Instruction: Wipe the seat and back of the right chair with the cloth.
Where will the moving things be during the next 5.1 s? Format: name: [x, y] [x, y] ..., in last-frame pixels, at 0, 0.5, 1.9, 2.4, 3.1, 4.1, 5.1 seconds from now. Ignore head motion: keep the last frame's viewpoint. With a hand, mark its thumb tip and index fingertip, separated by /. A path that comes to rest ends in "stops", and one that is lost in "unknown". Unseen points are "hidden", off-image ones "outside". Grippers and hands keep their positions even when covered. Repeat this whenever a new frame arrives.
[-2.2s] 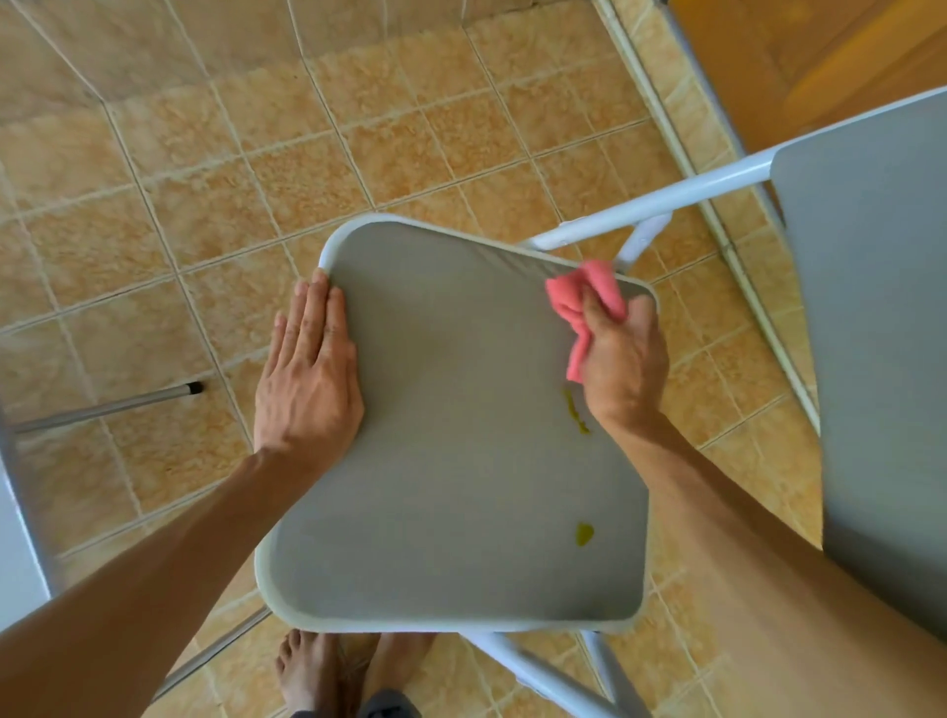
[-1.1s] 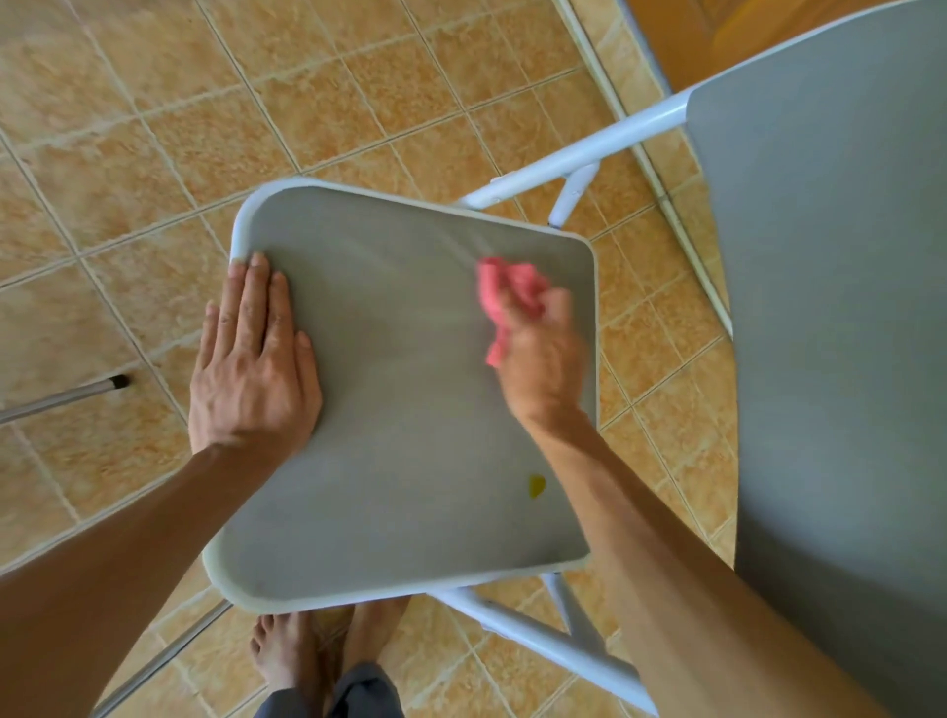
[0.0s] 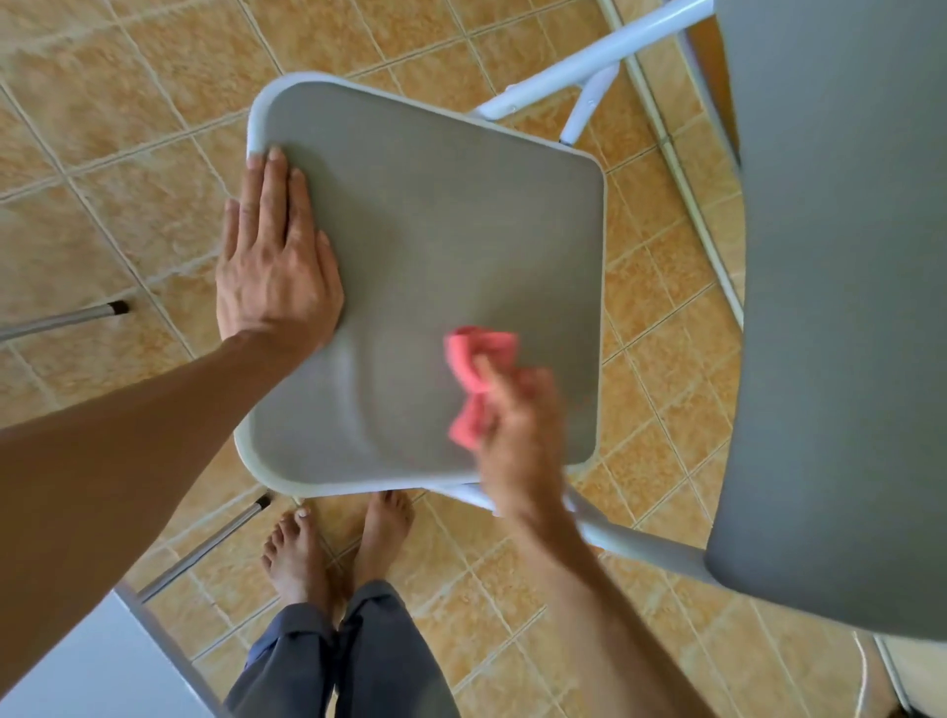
pink cloth: [476, 378] [555, 412] [571, 350] [360, 338] [416, 216] [495, 153] [429, 150]
left hand: [316, 230]/[282, 165] [278, 291]/[259, 226] [276, 289]/[253, 223] [275, 305]/[262, 232] [320, 302]/[288, 243] stops
right hand: [467, 374]/[466, 379] [552, 428]/[551, 397] [593, 322]/[578, 301] [366, 281]/[358, 277] [401, 261]/[422, 205] [477, 170]/[490, 132] [451, 195]/[434, 130]

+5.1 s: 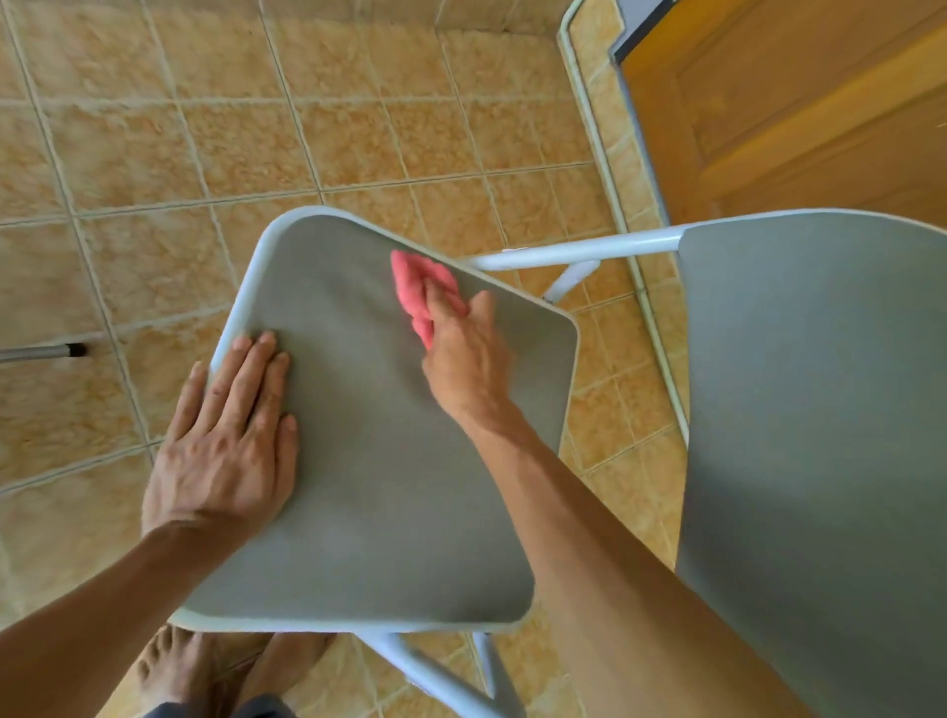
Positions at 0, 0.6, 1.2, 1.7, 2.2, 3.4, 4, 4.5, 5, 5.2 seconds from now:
pink cloth: [423, 290] [322, 333] [249, 342] [480, 425] [192, 589] [375, 560] [330, 556] [438, 445] [552, 447] [392, 427]
left hand: [285, 416]/[268, 355] [272, 421]/[270, 357] [159, 508]/[160, 441] [149, 503]/[159, 437] [143, 385]/[161, 337] [298, 426]/[312, 368] stops
right hand: [435, 332]/[431, 275] [344, 373]/[325, 315] [256, 385]/[227, 327] [462, 425]/[473, 394] [235, 617]/[171, 579] [375, 546]/[381, 507] [318, 599]/[335, 546] [405, 487]/[443, 439] [510, 468]/[553, 440] [396, 459]/[397, 391]

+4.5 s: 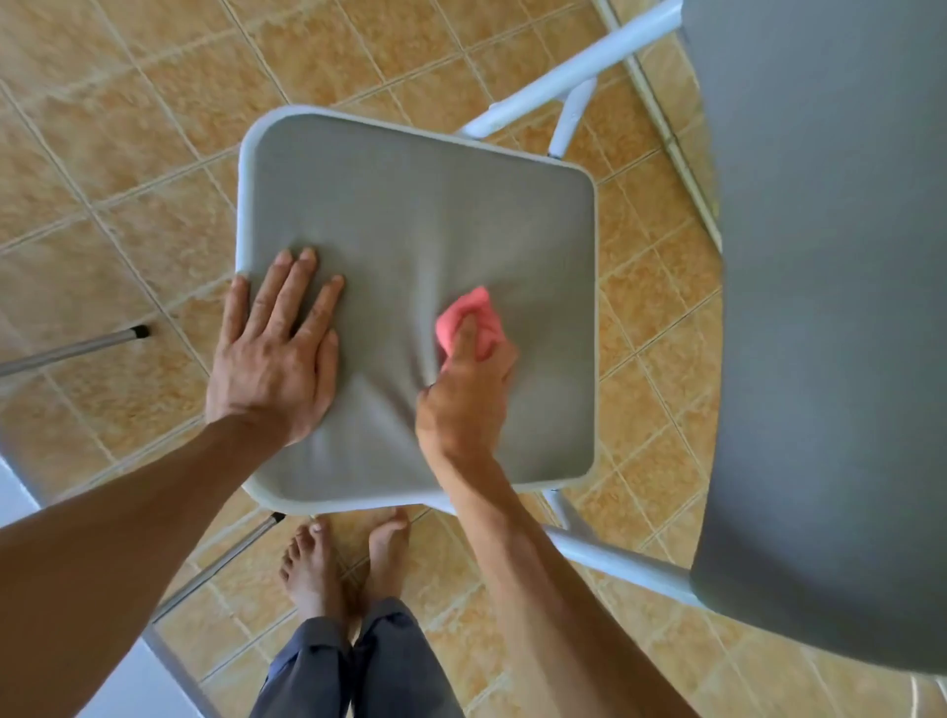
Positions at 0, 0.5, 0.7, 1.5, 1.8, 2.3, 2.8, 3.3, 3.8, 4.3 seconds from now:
pink cloth: [468, 324] [584, 306] [417, 313] [352, 348] [441, 420] [375, 372] [460, 485] [768, 601] outside outside
left hand: [328, 330]/[326, 276] [328, 328]/[325, 274] [326, 327]/[324, 272] [291, 313]/[288, 261] [294, 319]/[294, 260] [297, 323]/[297, 263] [369, 399]/[370, 383] [922, 605]/[679, 463] outside outside
right hand: [446, 369]/[471, 319] [545, 335]/[586, 300] [429, 343]/[413, 278] [378, 390]/[332, 343] [463, 416]/[449, 419] [414, 410]/[369, 388] [490, 492]/[434, 458] [787, 625]/[849, 503] outside outside

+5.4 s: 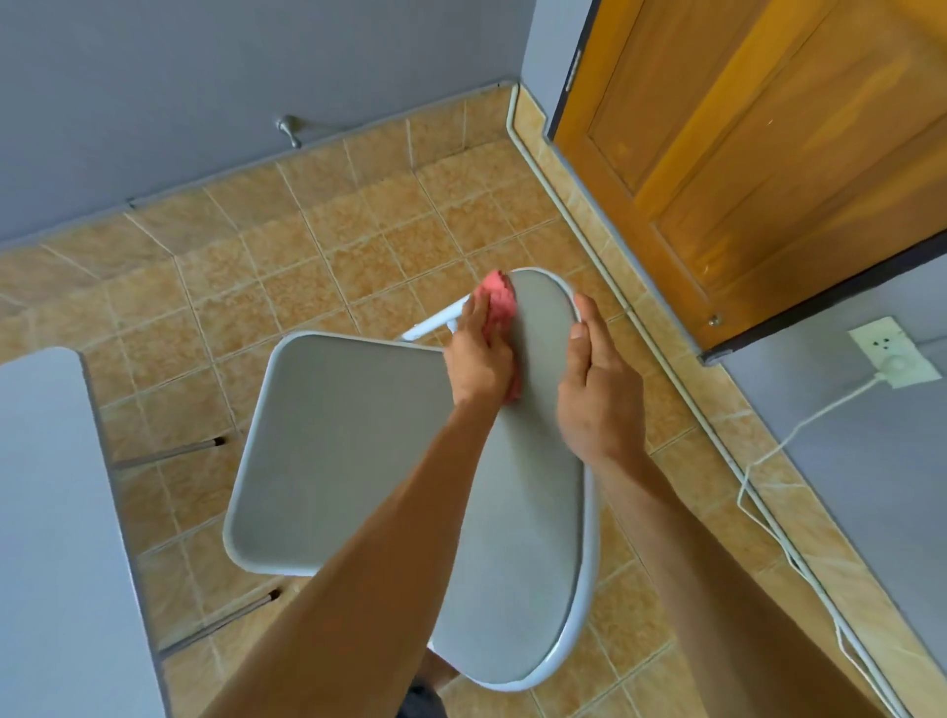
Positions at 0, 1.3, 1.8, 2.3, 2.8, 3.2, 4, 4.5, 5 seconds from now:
pink cloth: [499, 318] [494, 352] [493, 437] [505, 533] [496, 629] [510, 615] [458, 529] [472, 466] [503, 365]
left hand: [494, 324]/[486, 290] [488, 339]/[488, 323] [494, 433]/[495, 403] [502, 539]/[502, 494] [492, 646]/[486, 578] [519, 621]/[532, 571] [445, 491]/[460, 473] [461, 426]/[465, 431] [497, 343]/[496, 336]
right hand: [582, 326]/[580, 292] [588, 331]/[585, 297] [587, 380]/[594, 332] [585, 486]/[598, 431] [588, 488]/[600, 436] [589, 486]/[600, 434] [592, 476]/[597, 422] [581, 381]/[581, 325] [583, 385]/[585, 327]

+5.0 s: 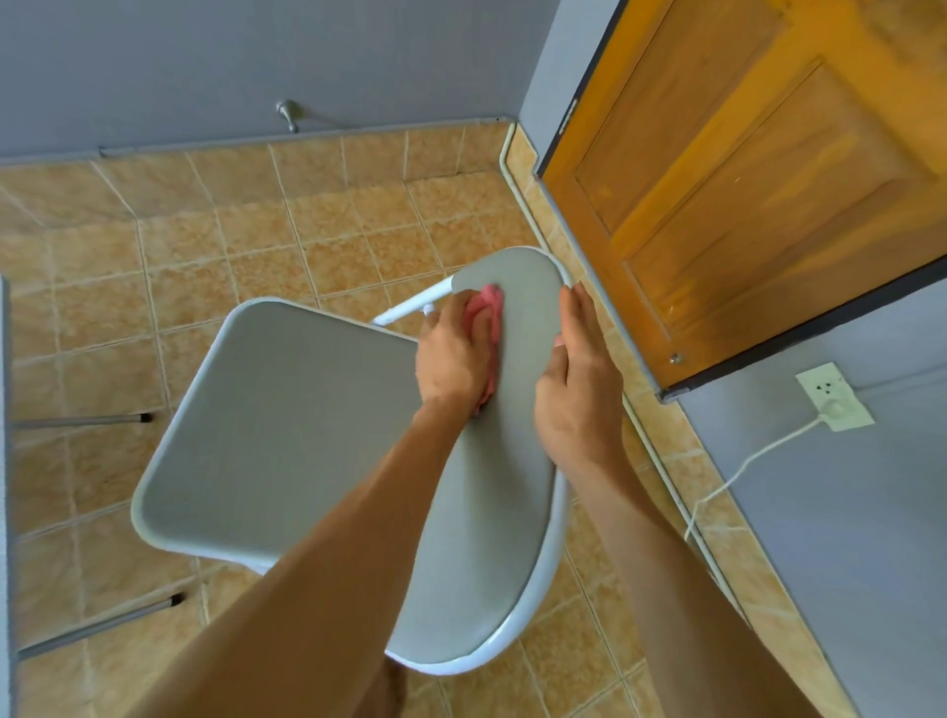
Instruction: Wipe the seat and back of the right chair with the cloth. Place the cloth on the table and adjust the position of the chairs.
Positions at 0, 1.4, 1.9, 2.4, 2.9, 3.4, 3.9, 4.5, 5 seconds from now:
pink cloth: [484, 333] [288, 525] outside outside outside outside outside outside outside
left hand: [482, 308]/[479, 304] [273, 480]/[290, 481] [18, 571]/outside outside outside outside outside outside outside
right hand: [567, 347]/[573, 291] [370, 415]/[376, 370] outside/[45, 500] outside outside outside outside outside outside

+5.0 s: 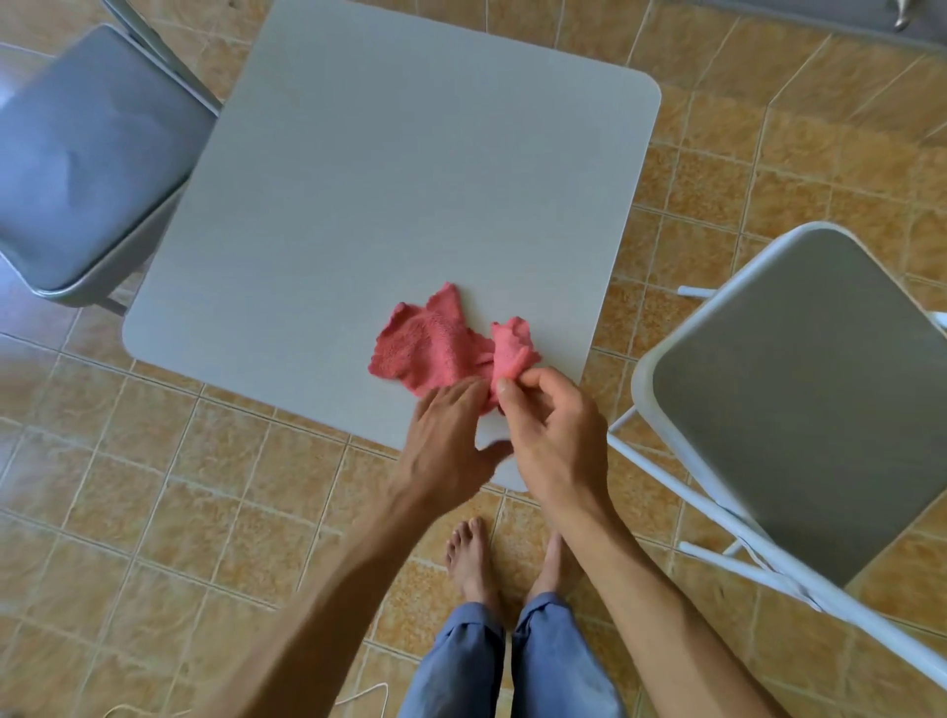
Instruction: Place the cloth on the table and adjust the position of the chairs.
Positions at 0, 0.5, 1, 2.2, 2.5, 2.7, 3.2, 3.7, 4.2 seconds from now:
pink cloth: [451, 351] [475, 403] [490, 372] [482, 349] [494, 372] [494, 368] [484, 355] [498, 349] [491, 353]
left hand: [509, 439]/[502, 407] [423, 298]/[472, 319] [443, 341]/[430, 315] [430, 360]/[431, 359] [456, 368]/[454, 380] [454, 347]/[457, 349] [444, 344]/[442, 308] [458, 389]/[453, 327] [458, 390]/[436, 342]
right hand: [501, 378]/[503, 397] [522, 389]/[498, 402] [535, 327]/[538, 328] [520, 369]/[539, 366] [516, 411]/[528, 422] [532, 383]/[542, 393] [517, 361]/[509, 329] [499, 364]/[496, 317] [480, 391]/[495, 338]

